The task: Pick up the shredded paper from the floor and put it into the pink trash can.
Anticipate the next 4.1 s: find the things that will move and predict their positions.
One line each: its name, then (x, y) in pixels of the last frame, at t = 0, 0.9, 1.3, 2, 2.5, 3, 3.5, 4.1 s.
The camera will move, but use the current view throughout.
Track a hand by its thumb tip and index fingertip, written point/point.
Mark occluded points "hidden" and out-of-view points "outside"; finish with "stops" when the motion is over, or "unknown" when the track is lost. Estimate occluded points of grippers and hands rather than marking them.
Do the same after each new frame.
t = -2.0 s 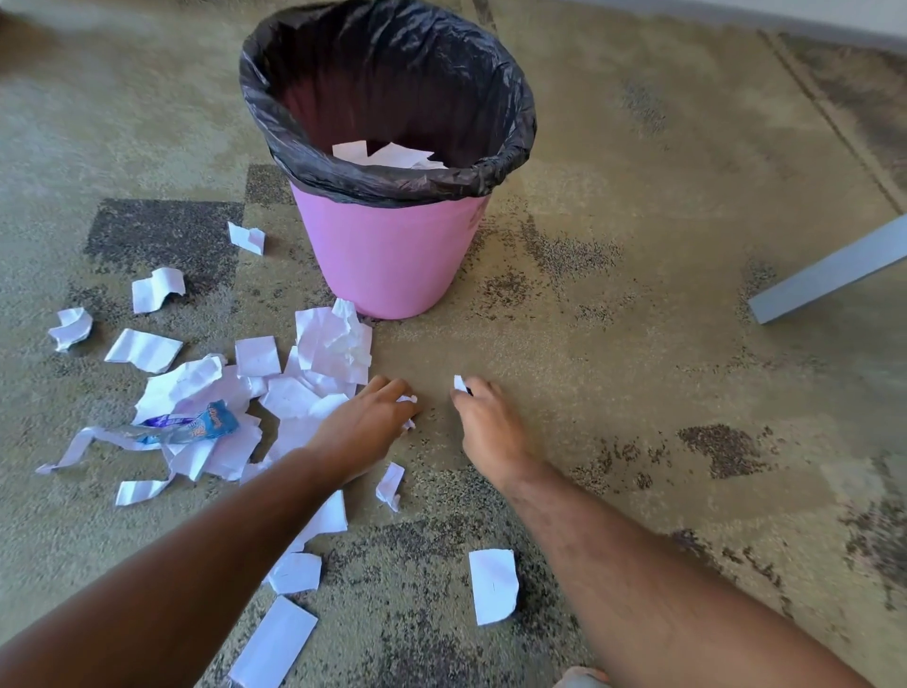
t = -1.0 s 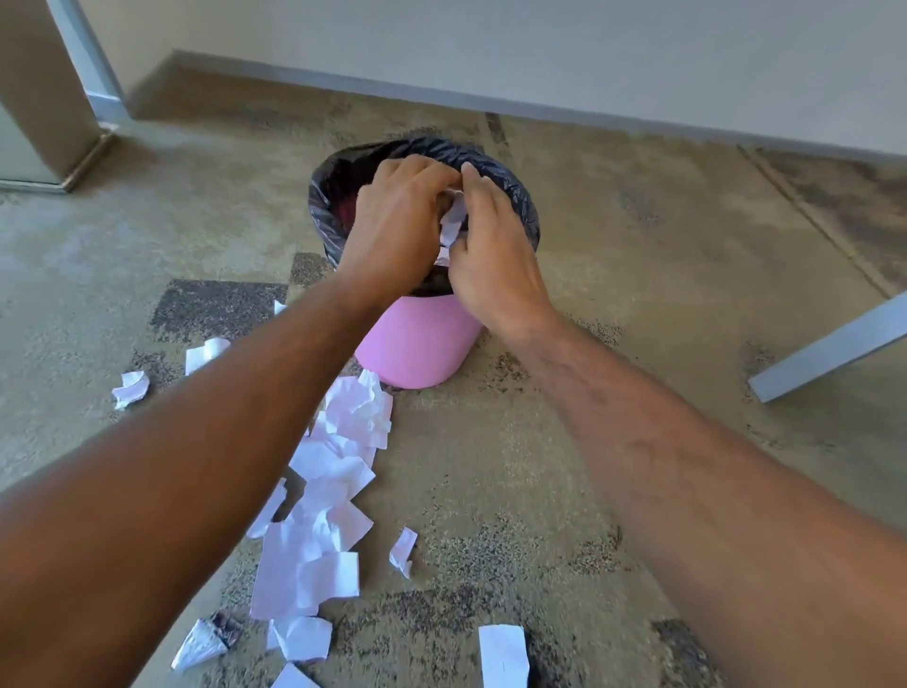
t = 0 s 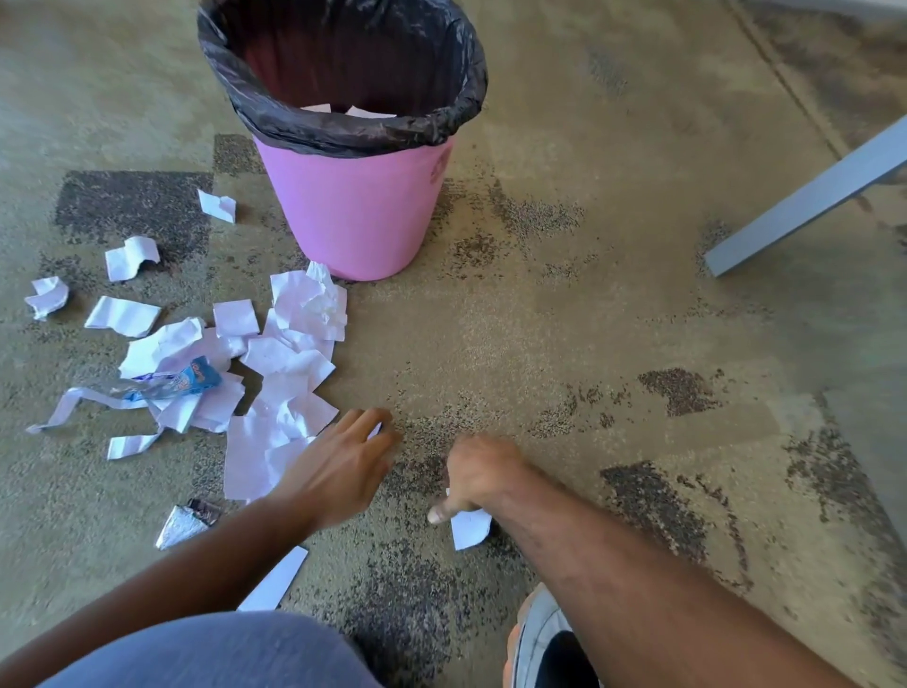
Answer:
white paper piece with rounded corner: (471, 525) (413, 394) (416, 57) (373, 107) (373, 107) (373, 107) (373, 107) hidden
bunch of torn white paper: (276, 443) (276, 443) (276, 443) (276, 443) (265, 464) (275, 448) (231, 161) outside
left hand: (392, 453)/(398, 440) (376, 362)/(395, 350) (358, 87)/(372, 29) (246, 370)/(244, 317) (307, 526)/(237, 418) (252, 490)/(267, 442) (221, 219)/(224, 160) (311, 52)/outside
right hand: (430, 518)/(474, 468) (448, 387)/(426, 378) (441, 96)/(424, 54) (307, 377)/(287, 340) (327, 465)/(267, 393) (320, 433)/(289, 420) (311, 182)/(272, 138) (404, 54)/outside

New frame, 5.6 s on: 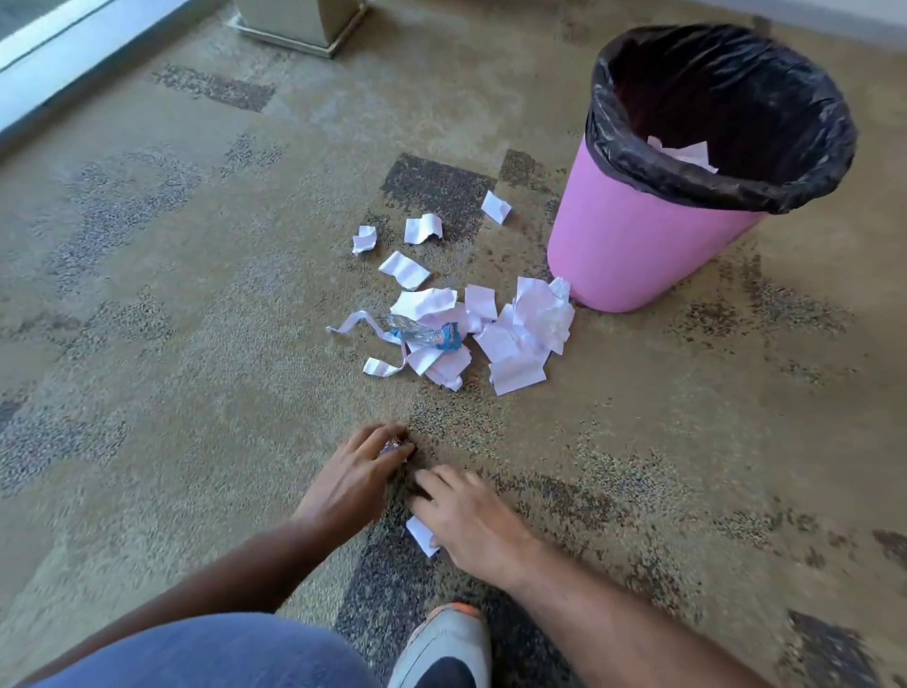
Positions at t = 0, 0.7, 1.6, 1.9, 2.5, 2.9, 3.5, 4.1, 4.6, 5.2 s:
silver foil wrapper: (393, 448) (478, 376) hidden hidden hidden hidden hidden hidden hidden hidden
rectangular white paper piece: (422, 535) (460, 418) (722, 145) hidden hidden hidden hidden hidden hidden hidden
bunch of paper scraps with blue wrapper: (429, 335) (429, 335) (429, 335) (429, 335) (429, 335) (450, 339) (470, 333) (556, 110) (754, 14) (758, 83)
bunch of crumpled white paper: (533, 323) (533, 323) (533, 323) (533, 323) (533, 323) (509, 319) (504, 310) (494, 322) stops
long thin paper strip: (359, 318) (359, 318) (359, 318) (359, 318) (359, 318) (359, 318) (372, 313) hidden hidden (594, 56)
left hand: (373, 472)/(407, 444) (461, 363)/(481, 356) (712, 77)/(758, 29) (594, 148)/(626, 106) (449, 385)/(439, 275) (444, 386)/(445, 308) (432, 331)/(454, 336) (506, 114)/(539, 93) (670, 20)/outside (734, 144)/outside
right hand: (437, 538)/(422, 501) (487, 429)/(468, 409) (800, 79)/(804, 55) (678, 133)/(671, 126) (515, 391)/(522, 300) (503, 378)/(493, 318) (510, 336)/(489, 327) (613, 138)/(599, 130) (803, 61)/(789, 37) (759, 148)/(819, 49)

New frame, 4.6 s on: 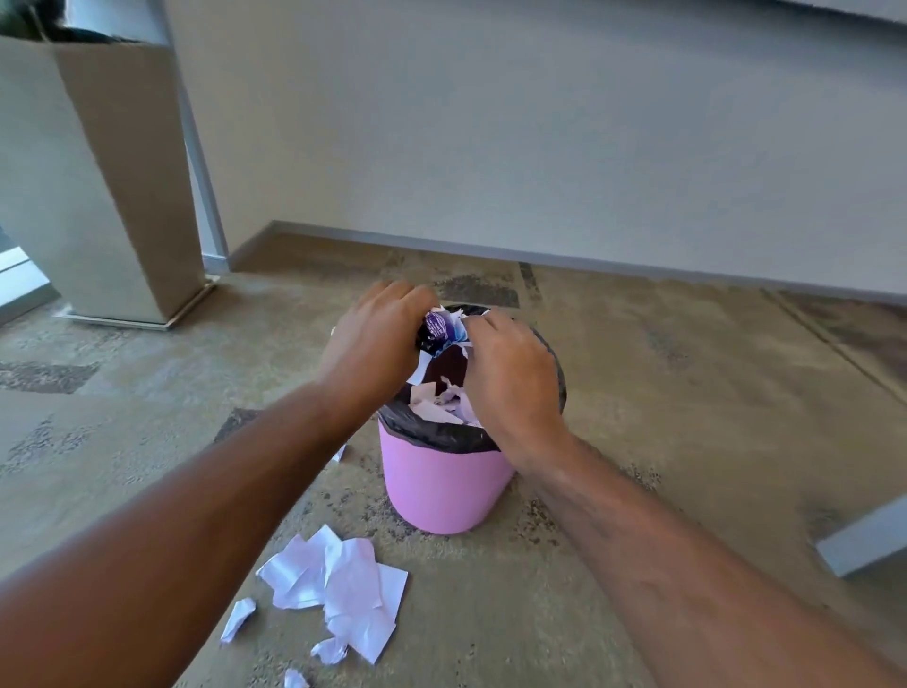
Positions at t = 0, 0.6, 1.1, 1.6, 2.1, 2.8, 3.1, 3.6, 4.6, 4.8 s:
bunch of paper scraps with blue wrapper: (442, 331) (480, 354) (467, 381) (455, 407) stops
bunch of crumpled white paper: (337, 579) (337, 579) (337, 579) (337, 579) (333, 567) (345, 601) (346, 605) (331, 450) (452, 408) (452, 408)
creased white paper piece: (222, 546) (222, 546) (222, 546) (222, 546) (222, 546) (261, 556) (262, 550) (303, 427) hidden hidden
square white paper sheet: (377, 613) (377, 613) (377, 613) (377, 613) (359, 615) (333, 619) (329, 620) (340, 614) stops
small square paper piece: hidden hidden hidden hidden hidden (311, 569) (306, 572) (272, 556) stops
left hand: (392, 335)/(420, 318) (478, 397)/(486, 302) (421, 424)/(408, 345) (296, 579)/(295, 493) (320, 602)/(294, 524) (272, 644)/(285, 608) (282, 605)/(288, 595) (273, 461)/(288, 446) (438, 367)/(428, 310) (380, 379)/(372, 334)
right hand: (487, 352)/(472, 339) (498, 395)/(508, 331) (442, 408)/(429, 389) (360, 562)/(334, 510) (297, 681)/(339, 555) (366, 618)/(344, 609) (367, 612)/(346, 604) (369, 487)/(340, 452) (474, 373)/(487, 342) (423, 397)/(425, 384)

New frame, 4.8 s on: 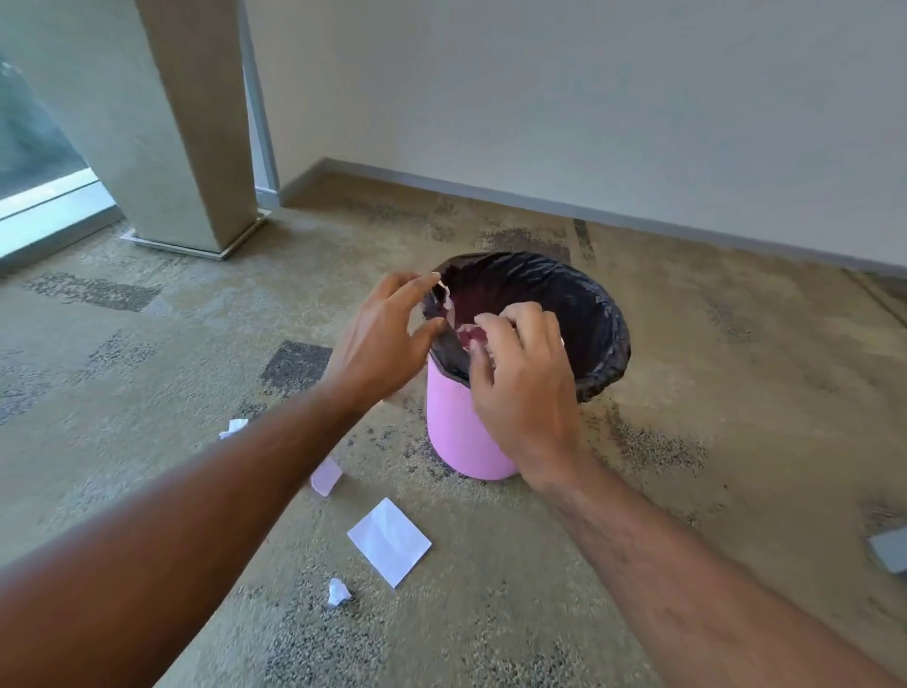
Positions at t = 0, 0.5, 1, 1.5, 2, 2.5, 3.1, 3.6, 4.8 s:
square white paper sheet: (390, 540) (390, 540) (378, 532) (337, 572) (334, 576) (355, 582) (422, 388) (543, 310) (534, 350)
small square paper piece: (326, 477) (326, 477) (326, 470) (329, 492) (328, 507) (341, 549) (388, 345) hidden hidden
small crumpled paper ball: (339, 592) (339, 592) (339, 592) (345, 554) (339, 556) hidden hidden hidden hidden
left hand: (440, 317)/(435, 270) (340, 448)/(328, 405) (336, 484)/(331, 443) (312, 495)/(333, 468) (315, 500)/(337, 481) (362, 560)/(363, 537) (393, 345)/(391, 334) (508, 283)/(518, 243) (306, 418)/(255, 396)
right hand: (487, 337)/(488, 325) (350, 535)/(376, 497) (313, 611)/(361, 516) (345, 595)/(340, 580) (344, 584)/(336, 564) (373, 566)/(349, 559) (439, 408)/(428, 395) (575, 325)/(560, 293) (369, 417)/(364, 398)

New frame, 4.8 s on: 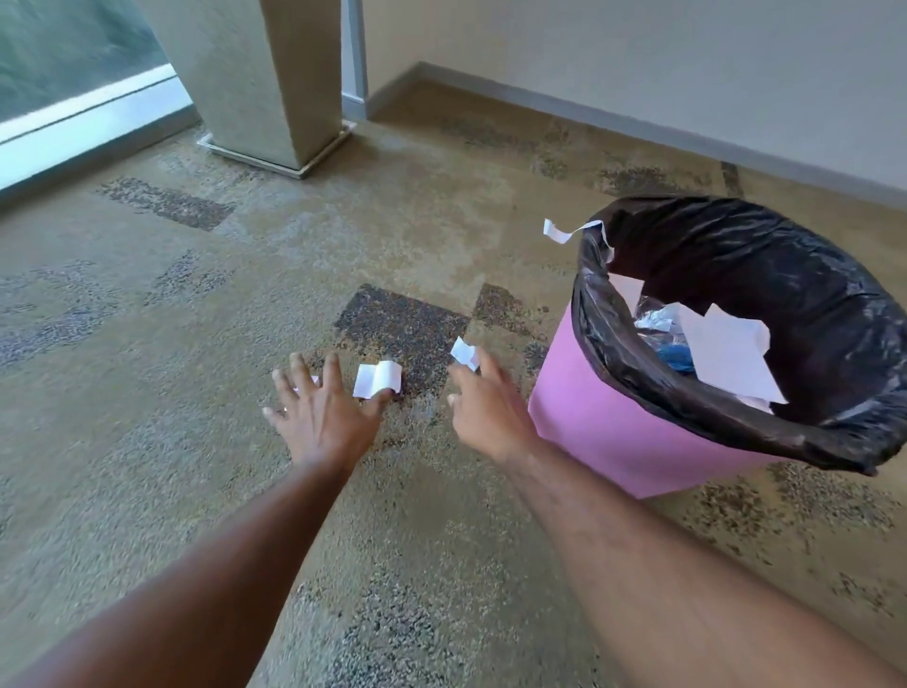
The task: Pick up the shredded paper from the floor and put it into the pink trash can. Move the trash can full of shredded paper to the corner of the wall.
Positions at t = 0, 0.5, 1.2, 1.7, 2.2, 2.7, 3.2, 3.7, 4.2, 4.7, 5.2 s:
pink trash can with black liner: (709, 366) (709, 366) (709, 366) (709, 366) (709, 366) (709, 366) (709, 366) (709, 366) (709, 366) (843, 300) hidden
long thin paper strip: (577, 231) (577, 231) (577, 231) (577, 231) (577, 231) (599, 240) (645, 239) hidden hidden hidden hidden
crumpled white paper scrap: hidden (335, 372) (374, 391) (506, 200) hidden hidden hidden hidden hidden hidden hidden
curled white paper scrap: (377, 379) (384, 373) (379, 388) (499, 200) hidden hidden hidden hidden hidden hidden hidden
small folded paper scrap: (465, 353) (462, 350) (470, 401) (592, 194) (904, 280) hidden hidden hidden hidden hidden hidden
left hand: (386, 388)/(328, 351) (411, 385)/(395, 349) (382, 421)/(409, 407) (530, 268)/(543, 267) (804, 322)/(813, 322) (590, 242)/(578, 248) (618, 226)/(647, 204) (735, 265)/(740, 207) (572, 264)/(580, 274) (608, 229)/(655, 238) unknown
right hand: (461, 398)/(456, 371) (466, 395)/(459, 372) (462, 442)/(461, 430) (560, 338)/(576, 242) (853, 343)/(840, 307) (889, 375)/(891, 321) (900, 379)/(905, 331) (889, 382)/(880, 349) outside outside unknown

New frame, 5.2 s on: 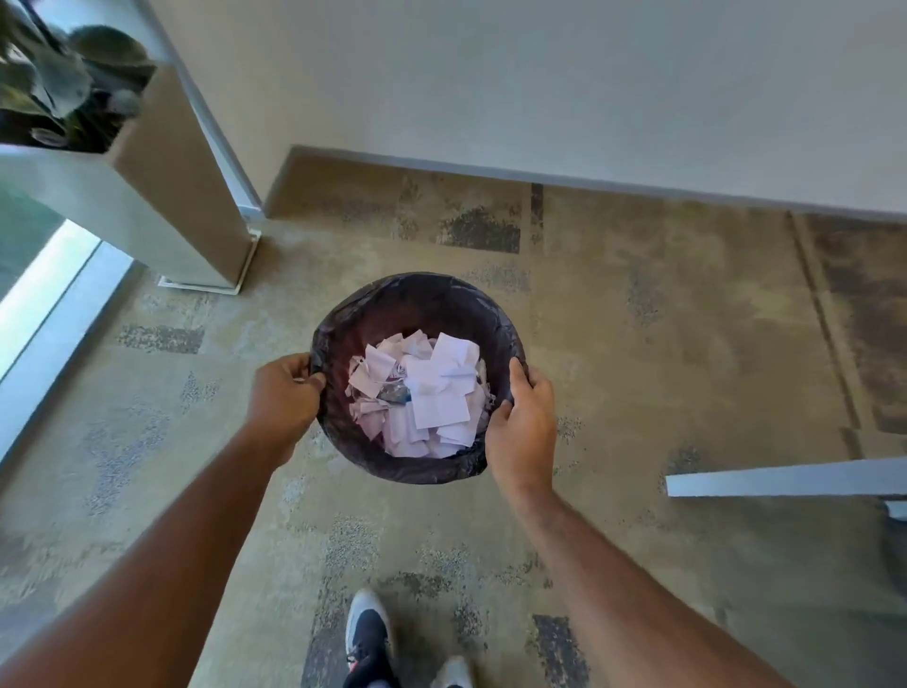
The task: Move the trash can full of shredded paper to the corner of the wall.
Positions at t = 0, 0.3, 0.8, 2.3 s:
pink trash can with black liner: (418, 379) (408, 293) (400, 174) (307, 123)
left hand: (318, 375)/(334, 359) (311, 293)/(329, 280) (321, 181)/(334, 167) (275, 150)/(276, 140)
right hand: (511, 403)/(520, 357) (497, 312)/(504, 269) (476, 184)/(475, 153) (343, 111)/(339, 104)

